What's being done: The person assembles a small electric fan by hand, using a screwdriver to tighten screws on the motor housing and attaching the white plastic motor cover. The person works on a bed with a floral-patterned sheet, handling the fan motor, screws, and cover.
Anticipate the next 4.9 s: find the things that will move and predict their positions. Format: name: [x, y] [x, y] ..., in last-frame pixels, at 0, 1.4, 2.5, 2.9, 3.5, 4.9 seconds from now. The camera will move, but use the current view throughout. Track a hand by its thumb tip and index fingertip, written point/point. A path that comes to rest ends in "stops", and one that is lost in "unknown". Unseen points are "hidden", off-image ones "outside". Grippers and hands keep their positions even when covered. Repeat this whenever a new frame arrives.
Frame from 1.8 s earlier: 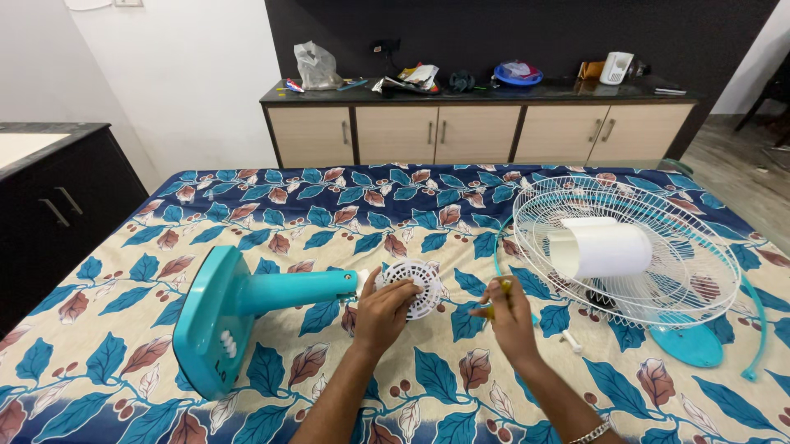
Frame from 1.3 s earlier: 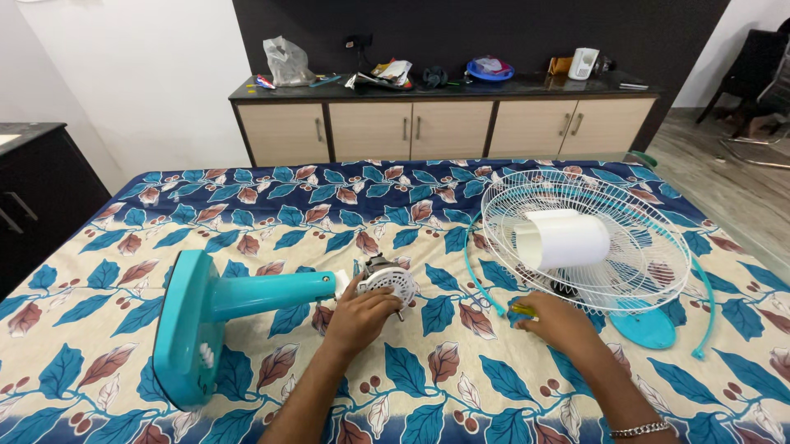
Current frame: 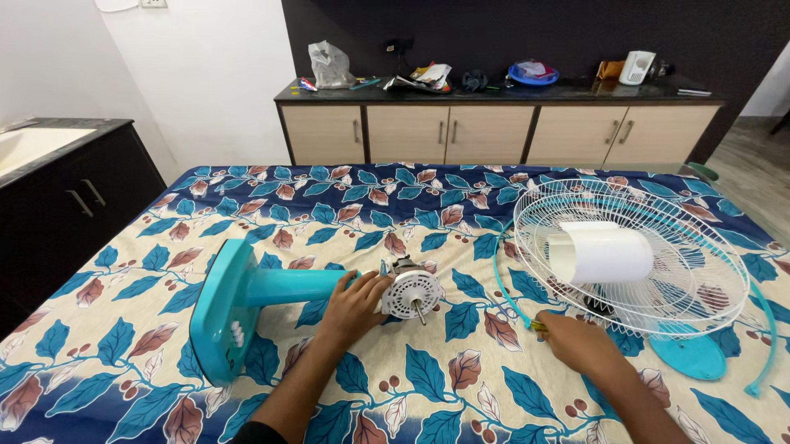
yellow-handled screwdriver: [538, 326] [417, 299] [424, 301] [425, 303] [441, 302] [452, 291]
left hand: [385, 312]/[391, 279] [393, 315]/[380, 271] [397, 316]/[382, 274] [395, 319]/[383, 275] [394, 315]/[382, 274] [420, 307]/[416, 293]
right hand: [545, 333]/[546, 328] [403, 304]/[404, 288] [406, 302]/[411, 295] [409, 305]/[408, 295] [415, 303]/[417, 289] [431, 294]/[436, 276]

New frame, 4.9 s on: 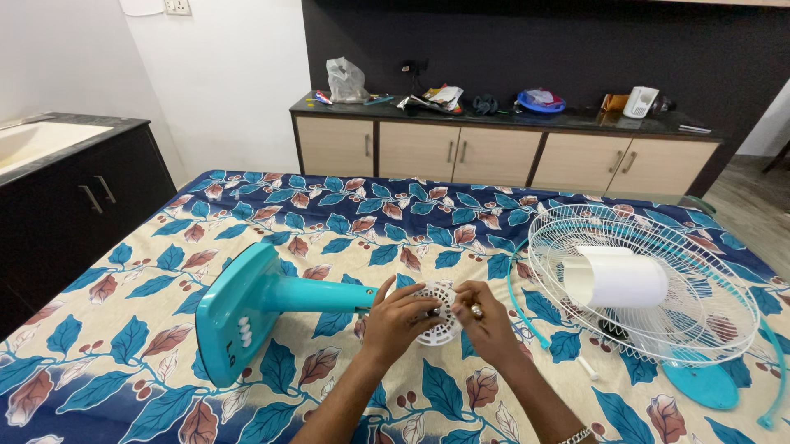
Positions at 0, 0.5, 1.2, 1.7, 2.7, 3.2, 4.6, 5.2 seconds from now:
yellow-handled screwdriver: [474, 308] [444, 315] [429, 300] [431, 306] [425, 310] [422, 312] hidden [422, 313]
left hand: [440, 323]/[436, 308] [438, 321]/[410, 275] [431, 314]/[411, 276] [430, 314]/[413, 277] [431, 318]/[413, 276] [426, 311]/[415, 278] stops
right hand: [453, 310]/[458, 293] [448, 324]/[456, 307] [425, 308]/[433, 294] [421, 314]/[434, 297] [418, 325]/[410, 310] [420, 340]/[412, 323] [420, 330]/[409, 318] [417, 340]/[411, 325]

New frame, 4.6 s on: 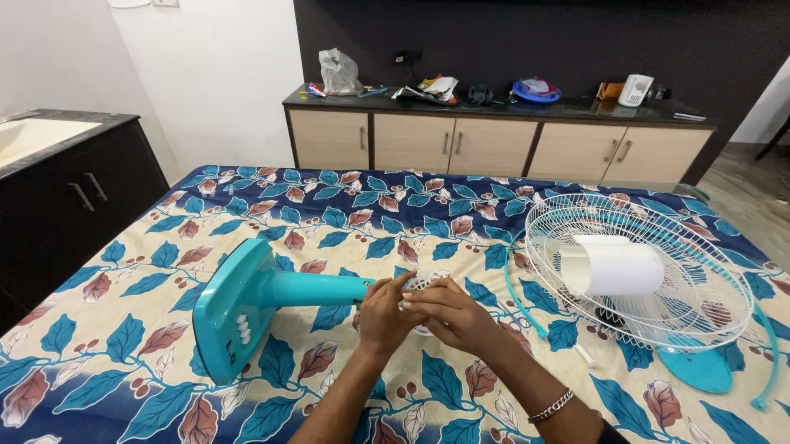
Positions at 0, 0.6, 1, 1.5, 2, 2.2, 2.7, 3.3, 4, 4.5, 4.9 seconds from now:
right hand: [419, 321]/[408, 309] [416, 331]/[410, 316] [417, 324]/[413, 312] [420, 320]/[413, 301] [417, 320]/[410, 307] [417, 317]/[413, 303] [418, 314]/[409, 298] [412, 328]/[404, 312] [416, 327]/[408, 306] [416, 307]/[411, 288] [416, 322]/[412, 311]

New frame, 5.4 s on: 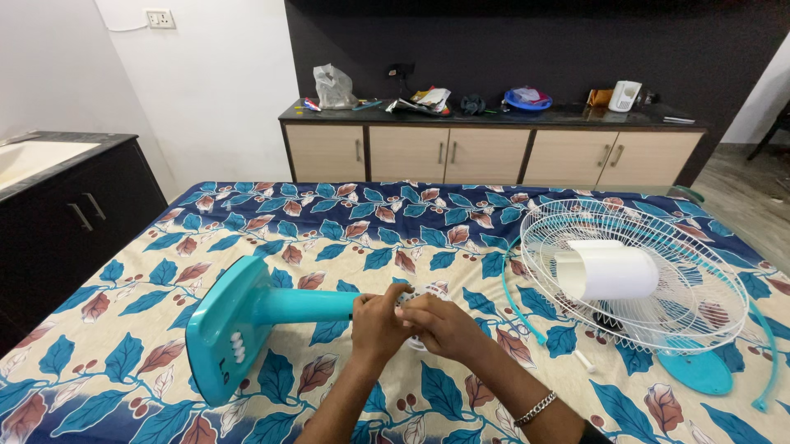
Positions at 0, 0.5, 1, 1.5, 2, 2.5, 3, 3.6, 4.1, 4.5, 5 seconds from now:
left hand: [418, 324]/[408, 292] [415, 317]/[407, 284] [396, 335]/[397, 288] stops
right hand: [412, 327]/[401, 312] [408, 312]/[409, 298] [410, 310]/[409, 296] [421, 298]/[422, 281] [435, 308]/[433, 296] [423, 309]/[414, 296] [421, 320]/[416, 309] [420, 322]/[417, 313] [419, 324]/[407, 318] [414, 330]/[411, 319] [412, 333]/[402, 324]

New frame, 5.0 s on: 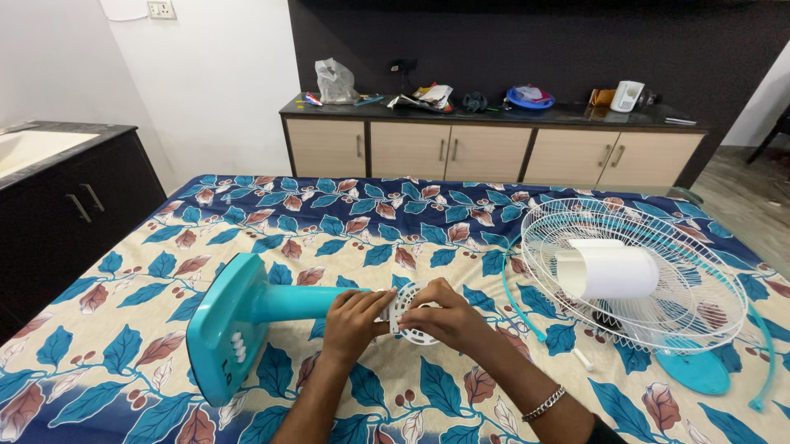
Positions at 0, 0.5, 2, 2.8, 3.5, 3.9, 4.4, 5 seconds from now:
teal fan stand with motor: [295, 302] [296, 303] [298, 304] [298, 304] [296, 303] [301, 294] [305, 292] [307, 290]
yellow-handled screwdriver: hidden hidden hidden hidden [558, 328] [576, 354] [564, 343] [564, 343]
small white plastic knob pin: [581, 359] [581, 359] [581, 359] [581, 359] hidden hidden [584, 355] [521, 326]
left hand: [394, 326]/[394, 290] [394, 327]/[394, 290] [397, 327]/[396, 291] [396, 328]/[396, 292] [391, 327]/[391, 300] [376, 332]/[387, 309] [375, 361]/[392, 335] [389, 364]/[403, 359]
right hand: [412, 329]/[403, 321] [412, 326]/[403, 315] [411, 321]/[405, 312] [414, 332]/[405, 316] [528, 310]/[532, 302] [547, 330]/[549, 325] [579, 361]/[591, 355] [513, 328]/[514, 318]

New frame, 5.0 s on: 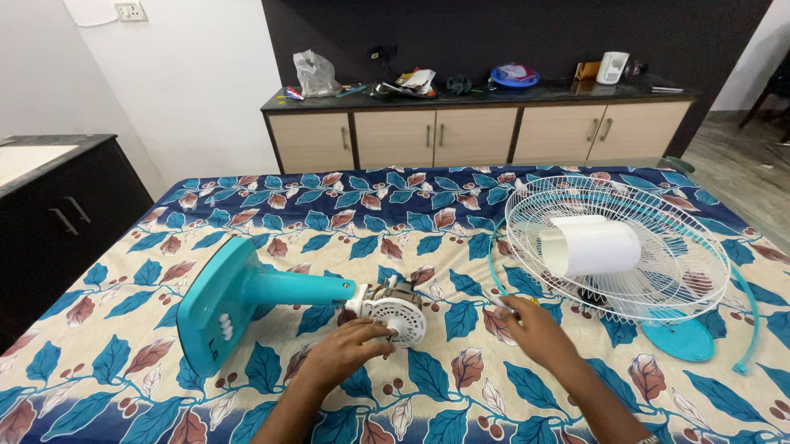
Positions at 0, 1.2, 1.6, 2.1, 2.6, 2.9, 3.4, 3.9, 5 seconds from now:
teal fan stand with motor: [290, 287] [287, 279] [286, 278] [282, 276] [273, 273] stops
small white plastic knob pin: [505, 307] [427, 309] [417, 311] [416, 312] [414, 313] stops
left hand: [378, 354]/[391, 348] [392, 349]/[376, 296] [377, 323]/[373, 295] [354, 322]/[363, 293] [347, 318]/[350, 291] [350, 323]/[356, 295] stops
right hand: [498, 310]/[500, 299] [423, 318]/[425, 305] [420, 323]/[423, 308] [411, 323]/[412, 309] [411, 325]/[410, 305] [405, 326]/[404, 305] [407, 322]/[413, 321] [410, 321]/[413, 313] [408, 324]/[418, 315]

